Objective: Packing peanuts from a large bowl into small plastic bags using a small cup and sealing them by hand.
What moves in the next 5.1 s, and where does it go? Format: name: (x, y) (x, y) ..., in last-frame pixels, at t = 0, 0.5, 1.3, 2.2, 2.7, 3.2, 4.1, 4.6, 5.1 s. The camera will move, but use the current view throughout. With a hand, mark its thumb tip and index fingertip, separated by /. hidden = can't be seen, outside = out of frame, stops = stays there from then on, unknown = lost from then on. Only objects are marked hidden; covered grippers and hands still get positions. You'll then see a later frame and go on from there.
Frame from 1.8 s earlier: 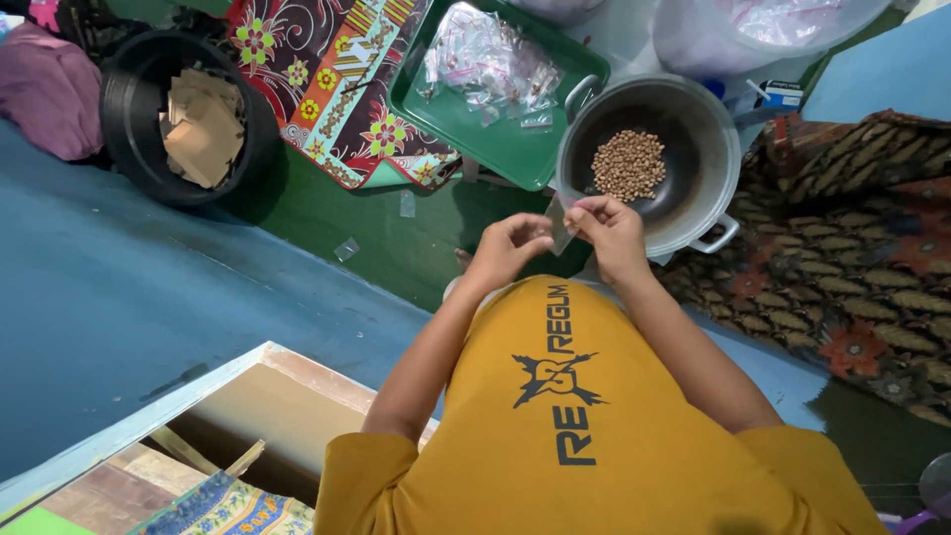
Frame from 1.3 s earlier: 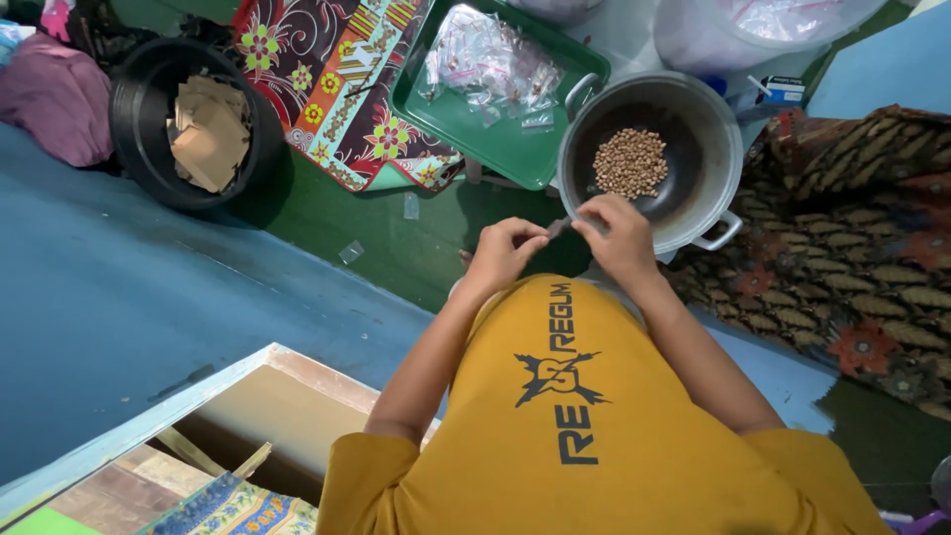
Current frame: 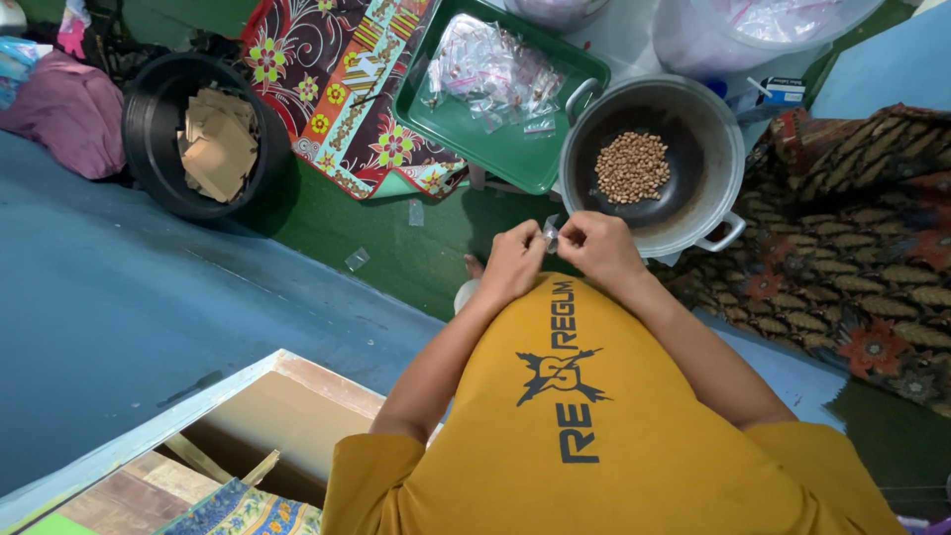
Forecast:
small clear plastic bag: (550, 235) (554, 237) (648, 181) hidden hidden hidden hidden hidden hidden
small clear plastic bag: hidden hidden hidden hidden hidden (425, 76) (535, 194) (540, 226) (548, 206)
left hand: (541, 239)/(537, 249) (538, 244)/(531, 251) (543, 232)/(536, 236) (524, 232)/(520, 240) (466, 161)/(465, 161) (433, 102)/(426, 85) (535, 226)/(537, 219) (527, 233)/(529, 231) (558, 244)/(551, 236)
right hand: (560, 237)/(564, 236) (577, 223)/(563, 220) (666, 186)/(668, 175) (817, 55)/(807, 34) (670, 154)/(664, 147) (676, 244)/(674, 239) (548, 191)/(554, 182) (545, 221)/(547, 209) (558, 230)/(560, 220)

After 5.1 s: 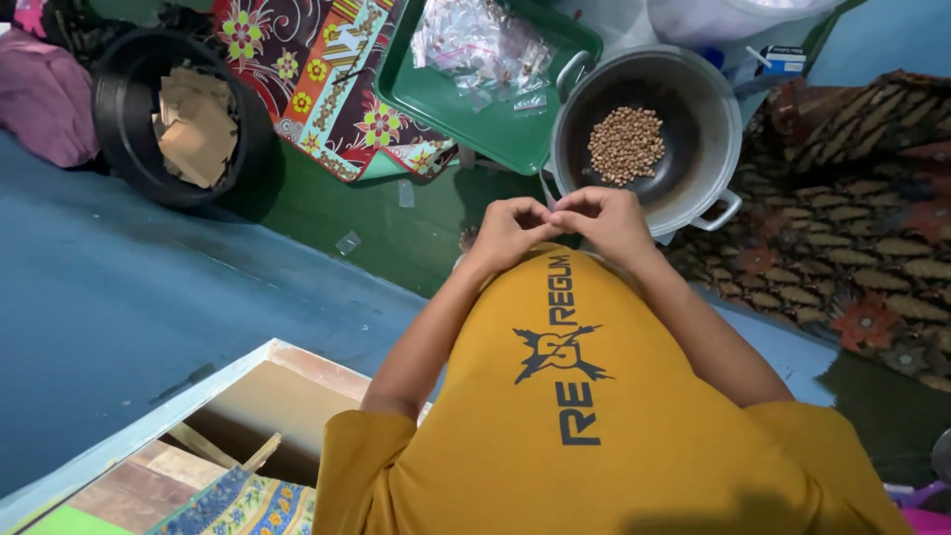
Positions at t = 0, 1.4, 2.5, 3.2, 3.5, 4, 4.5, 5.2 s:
small clear plastic bag: (548, 195) (556, 191) (742, 65) hidden hidden hidden hidden hidden
small clear plastic bag: hidden hidden hidden hidden (460, 77) (482, 104) (518, 210) (550, 188)
left hand: (559, 232)/(551, 225) (529, 206)/(523, 196) (519, 204)/(517, 202) (495, 137)/(491, 113) (474, 112)/(466, 90) (479, 128)/(477, 124) (515, 220)/(518, 202) (553, 213)/(549, 208)
right hand: (558, 219)/(560, 208) (583, 187)/(580, 181) (775, 55)/(782, 44) (598, 181)/(598, 166) (599, 218)/(604, 202) (576, 215)/(586, 184) (530, 224)/(526, 217) (587, 199)/(604, 175)

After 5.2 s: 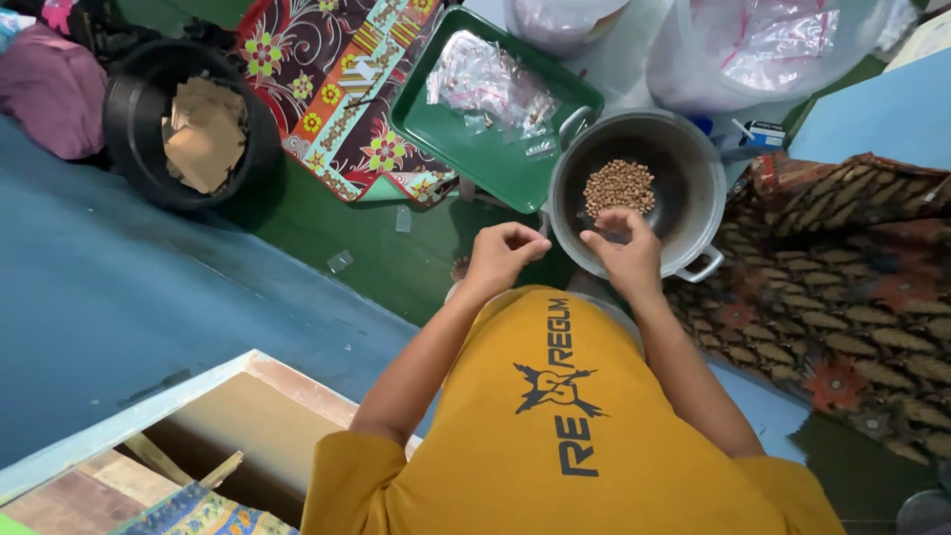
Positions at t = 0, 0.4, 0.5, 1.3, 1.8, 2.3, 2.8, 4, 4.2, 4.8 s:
small clear plastic bag: (544, 226) (600, 259) (605, 260) (564, 252) (634, 201) (694, 179) hidden hidden hidden hidden
small clear plastic bag: (538, 149) (538, 149) (538, 149) (538, 149) (538, 149) (538, 149) (538, 149) (523, 159) (516, 145) (510, 217)
left hand: (545, 250)/(541, 245) (596, 282)/(589, 275) (603, 284)/(596, 276) (548, 260)/(545, 244) (550, 257)/(546, 244) (544, 267)/(544, 258) (520, 261)/(520, 255) (512, 163)/(511, 163) (505, 157)/(504, 150) (503, 212)/(503, 216)
right hand: (578, 240)/(595, 220) (599, 274)/(599, 268) (607, 272)/(603, 267) (588, 244)/(578, 236) (667, 201)/(673, 194) (720, 180)/(726, 171) (819, 129)/(812, 121) (470, 485)/(473, 471) (465, 507)/(414, 501) outside/(411, 523)

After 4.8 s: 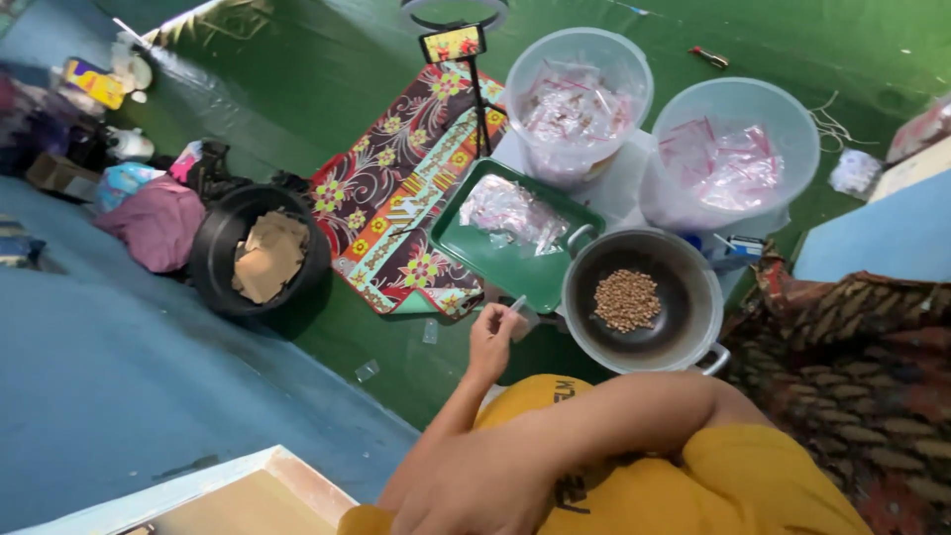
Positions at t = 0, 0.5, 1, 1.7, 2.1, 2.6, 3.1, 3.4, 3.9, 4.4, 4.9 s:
small clear plastic bag: (520, 317) (563, 337) (611, 340) (557, 338) (547, 342) (564, 341) (595, 308) (649, 272) (676, 275) hidden hidden
left hand: (515, 314)/(515, 318) (551, 340)/(558, 347) (597, 350)/(601, 344) (569, 366)/(563, 359) (540, 346)/(538, 353) (551, 347)/(548, 337) (552, 341)/(546, 327) (547, 339)/(544, 329) (531, 346)/(529, 340) (534, 349)/(533, 344) (521, 267)/(523, 250)
right hand: outside (569, 342)/(566, 339) (624, 337)/(630, 322) (569, 352)/(568, 347) (557, 353)/(561, 349) (580, 337)/(576, 328) (629, 312)/(630, 308) (670, 277)/(673, 268) (696, 272)/(696, 263) unknown

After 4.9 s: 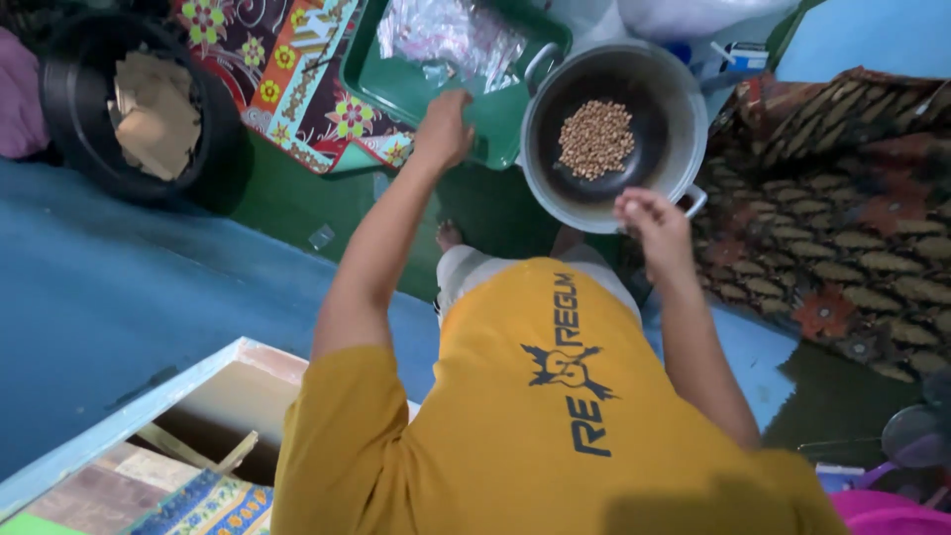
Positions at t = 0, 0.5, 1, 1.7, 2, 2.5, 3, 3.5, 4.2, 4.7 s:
small clear plastic bag: hidden hidden (434, 74) (498, 207) (501, 208) (526, 220) (520, 229) (509, 227) (525, 216) (531, 218)
left hand: (469, 126)/(469, 103) (464, 54)/(467, 46) (448, 97)/(447, 91) (480, 212)/(480, 201) (498, 217)/(493, 209) (532, 246)/(527, 239) (517, 232)/(514, 239) (508, 231)/(506, 239) (510, 225)/(504, 216) (512, 225)/(510, 212)
right hand: (630, 205)/(630, 193) (629, 252)/(630, 240) (588, 236)/(592, 220) (526, 212)/(522, 201) (536, 206)/(552, 181) (536, 231)/(535, 224) (520, 234)/(524, 227) (513, 234)/(515, 225) (550, 206)/(541, 201) (558, 200)/(555, 191)

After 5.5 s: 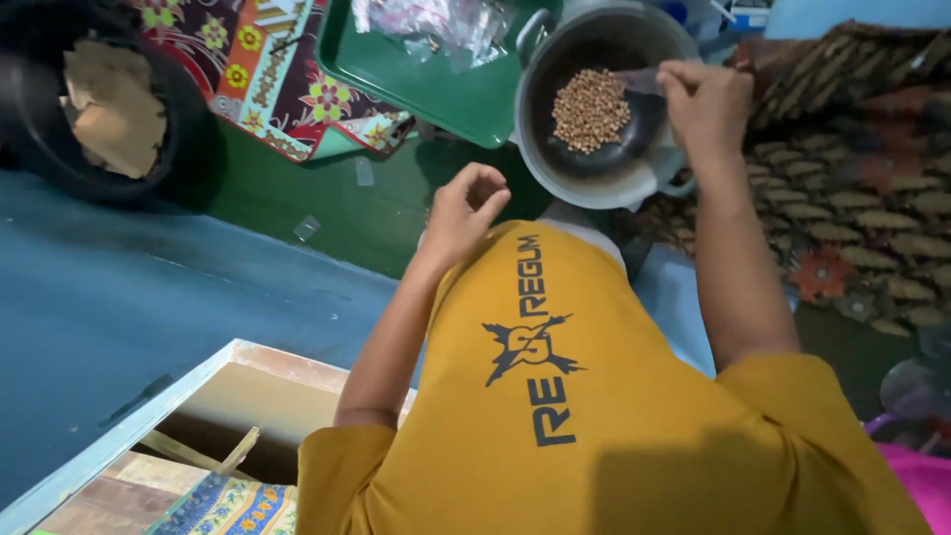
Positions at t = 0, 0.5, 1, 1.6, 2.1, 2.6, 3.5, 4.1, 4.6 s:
small clear plastic bag: hidden hidden hidden hidden (377, 10) (487, 193) (508, 152) (521, 173) (494, 190)
left hand: (501, 196)/(499, 188) (497, 203)/(495, 197) (459, 108)/(456, 78) (411, 19)/(414, 20) (415, 35)/(410, 36) (490, 170)/(484, 162) (527, 180)/(518, 173) (527, 195)/(523, 195) (491, 200)/(488, 200)
right hand: (666, 77)/(673, 62) (790, 10)/outside (661, 115)/(661, 100) (670, 173)/(668, 164) (604, 156)/(604, 142) (495, 176)/(492, 145) (541, 174)/(548, 157) (536, 185)/(531, 184) (508, 189)/(518, 170)

